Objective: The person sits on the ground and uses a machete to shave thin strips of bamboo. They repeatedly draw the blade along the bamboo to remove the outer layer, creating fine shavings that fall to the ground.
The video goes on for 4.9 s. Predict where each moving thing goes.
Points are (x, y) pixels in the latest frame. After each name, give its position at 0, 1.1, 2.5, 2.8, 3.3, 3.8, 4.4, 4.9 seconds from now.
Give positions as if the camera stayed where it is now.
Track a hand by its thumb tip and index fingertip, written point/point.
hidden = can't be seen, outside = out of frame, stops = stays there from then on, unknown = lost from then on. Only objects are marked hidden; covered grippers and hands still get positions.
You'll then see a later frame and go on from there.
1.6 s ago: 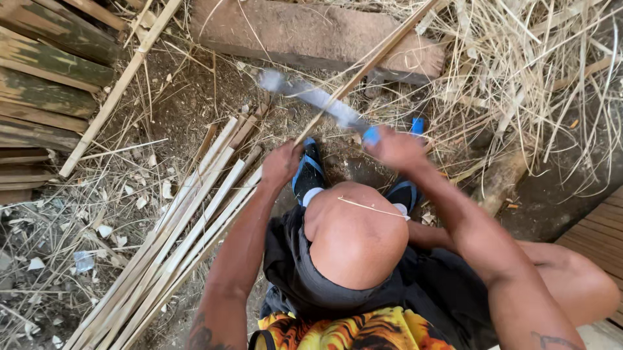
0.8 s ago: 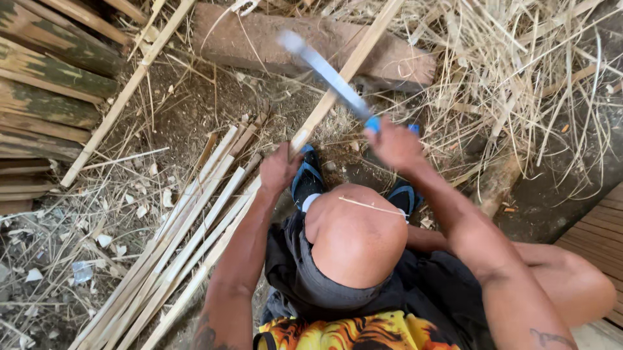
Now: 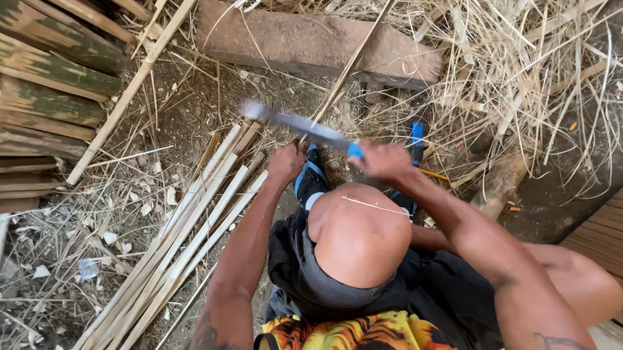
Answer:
machete with blue handle: (311, 130) (309, 97) (326, 105) (324, 104) (309, 115) (318, 98) (302, 142) (409, 39)
long thin bamboo strip: (300, 144) (307, 126) (271, 164) (268, 161) (261, 168) (264, 173) (263, 175) (244, 180)
left hand: (303, 145)/(297, 151) (318, 124)/(318, 126) (282, 155)/(280, 149) (283, 151)/(281, 150) (269, 166)/(270, 154) (272, 166)/(272, 160) (272, 170)/(272, 154) (255, 168)/(256, 159)
right hand: (362, 150)/(377, 142) (359, 126)/(377, 121) (368, 133)/(386, 127) (370, 132)/(388, 127) (353, 145)/(369, 136) (358, 130)/(374, 126) (344, 155)/(361, 143) (405, 84)/(416, 95)

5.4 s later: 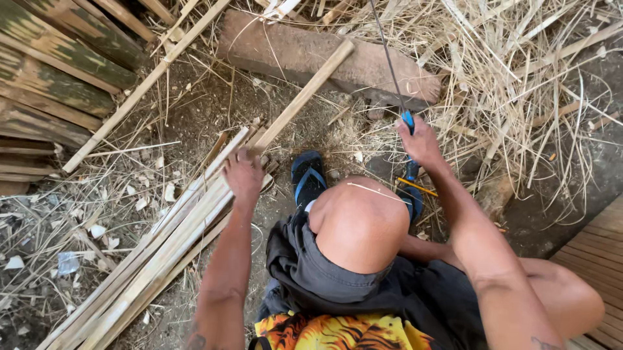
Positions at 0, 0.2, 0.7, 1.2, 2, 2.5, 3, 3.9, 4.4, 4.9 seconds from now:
machete with blue handle: (394, 76) (372, 67) (382, 45) (403, 34) (352, 96) (421, 81) (434, 82) (323, 135) (374, 82) (348, 94)
long thin bamboo strip: (229, 177) (232, 187) (214, 195) (198, 194) (255, 28) (324, 47) (347, 94) (306, 152) (301, 169) (313, 138)
left hand: (258, 155)/(253, 153) (278, 157)/(283, 159) (270, 146)/(261, 131) (296, 118)/(280, 113) (291, 63)/(290, 44) (305, 114)/(295, 108) (323, 149)/(312, 135) (304, 164)/(299, 164) (303, 173)/(298, 171) (290, 185)/(285, 187)
right hand: (399, 122)/(405, 130) (390, 112)/(403, 107) (401, 91)/(412, 74) (421, 97)/(430, 87) (363, 143)/(380, 136) (405, 135)/(419, 133) (416, 140)/(429, 133) (364, 155)/(380, 148) (395, 123)/(414, 125) (387, 123)/(403, 128)

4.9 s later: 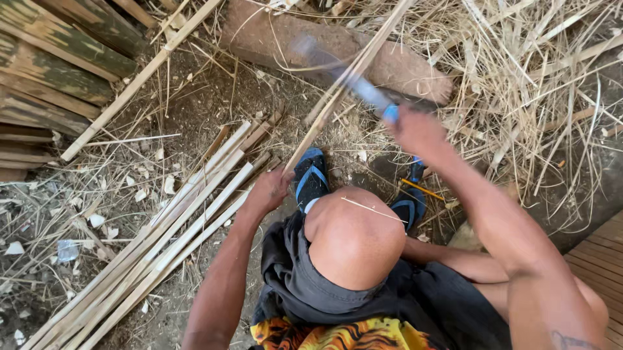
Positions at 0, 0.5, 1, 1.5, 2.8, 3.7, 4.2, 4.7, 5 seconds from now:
machete with blue handle: (355, 84) (315, 127) (329, 110) (433, 58) (346, 119) (436, 69) (332, 140) (318, 145) (332, 133)
long thin bamboo strip: (316, 128) (312, 136) (295, 137) (291, 148) (308, 136) (270, 169) (279, 162) (296, 158) (293, 162)
left hand: (291, 176)/(286, 177) (302, 157)/(296, 153) (296, 149)/(282, 139) (286, 166)/(278, 153) (316, 136)/(323, 127) (283, 162)/(275, 153) (296, 158)/(277, 151) (300, 160)/(298, 165) (297, 166)/(293, 164)
right hand: (394, 116)/(411, 121) (373, 147)/(388, 146) (372, 139)/(389, 137) (424, 99)/(438, 109) (399, 140)/(413, 139) (436, 110)/(448, 114) (390, 149)/(404, 149) (378, 149)/(393, 143) (387, 144)/(402, 141)

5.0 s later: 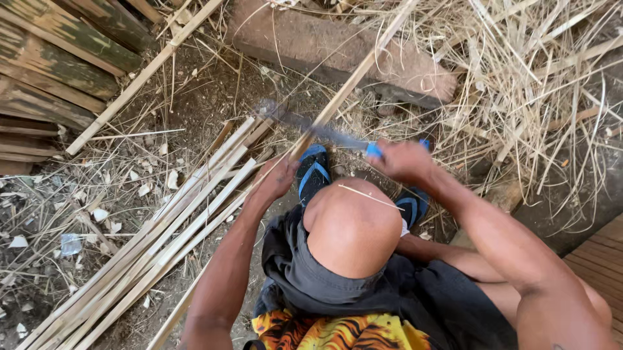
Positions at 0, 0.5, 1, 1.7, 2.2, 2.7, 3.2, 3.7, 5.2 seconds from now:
machete with blue handle: (329, 133) (378, 124) (337, 121) (403, 60) (351, 86) (469, 54) (337, 102) (327, 124) (414, 58)
long thin bamboo strip: (290, 161) (283, 164) (291, 155) (286, 157) (295, 143) (273, 164) (285, 159) (291, 153) (301, 148)
left hand: (294, 165)/(290, 163) (275, 134)/(285, 143) (302, 152)/(299, 144) (296, 155)/(291, 134) (309, 135)/(303, 132) (274, 170)/(269, 168) (295, 156)/(294, 162) (300, 155)/(289, 142) (307, 145)/(298, 126)
right hand: (383, 144)/(398, 141) (424, 153)/(437, 149) (385, 155)/(399, 155) (424, 99)/(438, 107) (385, 128)/(401, 132) (461, 86)/(472, 98) (380, 134)/(395, 134) (374, 151)/(389, 148) (433, 98)/(450, 100)

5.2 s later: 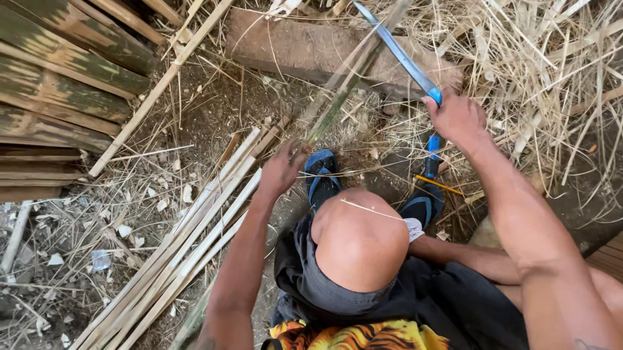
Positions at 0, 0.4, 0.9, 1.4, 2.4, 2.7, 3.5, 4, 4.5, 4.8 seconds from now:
machete with blue handle: (404, 60) (409, 68) (357, 103) (459, 46) (427, 54) (335, 123) (323, 151) (321, 150) (391, 73) (387, 77)
long thin bamboo strip: (297, 160) (305, 141) (291, 167) (279, 183) (281, 172) (287, 168) (285, 170) (289, 163) (280, 174) (304, 158)
left hand: (302, 157)/(292, 138) (343, 110)/(335, 102) (304, 161)/(300, 157) (283, 186)/(278, 179) (290, 171)/(278, 165) (298, 166)/(289, 164) (290, 171)/(282, 165) (290, 162)/(290, 155) (280, 179)/(276, 169) (327, 132)/(325, 109)
right hand: (427, 99)/(445, 100) (424, 113)/(439, 107) (396, 135)/(413, 133) (447, 85)/(463, 97) (439, 106)/(457, 111) (383, 148)/(402, 143) (381, 160)/(399, 148) (372, 161)/(388, 153) (413, 118)/(431, 120) (408, 124)/(424, 126)

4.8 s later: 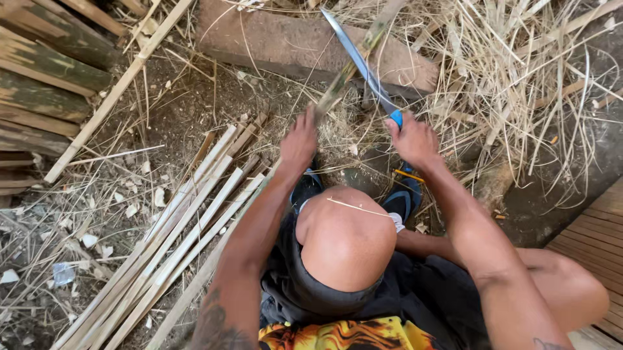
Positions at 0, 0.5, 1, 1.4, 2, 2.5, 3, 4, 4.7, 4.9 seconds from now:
machete with blue handle: (368, 74) (361, 72) (315, 133) (388, 56) (330, 136) (316, 122) (385, 60) (385, 58) (399, 58) (380, 65)
long thin bamboo strip: (287, 157) (276, 162) (268, 173) (268, 179) (273, 179) (274, 172) (269, 177) (265, 164) (262, 184) (273, 173)
left hand: (309, 130)/(307, 107) (291, 152)/(286, 147) (272, 170)/(267, 171) (274, 176)/(273, 185) (278, 176)/(277, 189) (286, 166)/(276, 163) (276, 180)/(267, 176) (280, 161)/(271, 165) (270, 189)/(264, 179) (292, 157)/(289, 144)
right hand: (390, 121)/(405, 123) (386, 125)/(403, 125) (371, 146)/(387, 142) (409, 108)/(425, 107) (384, 138)/(398, 134) (355, 153)/(372, 148) (405, 110)/(421, 111) (402, 96)/(418, 100) (409, 95)/(429, 93) (391, 100)/(410, 103)

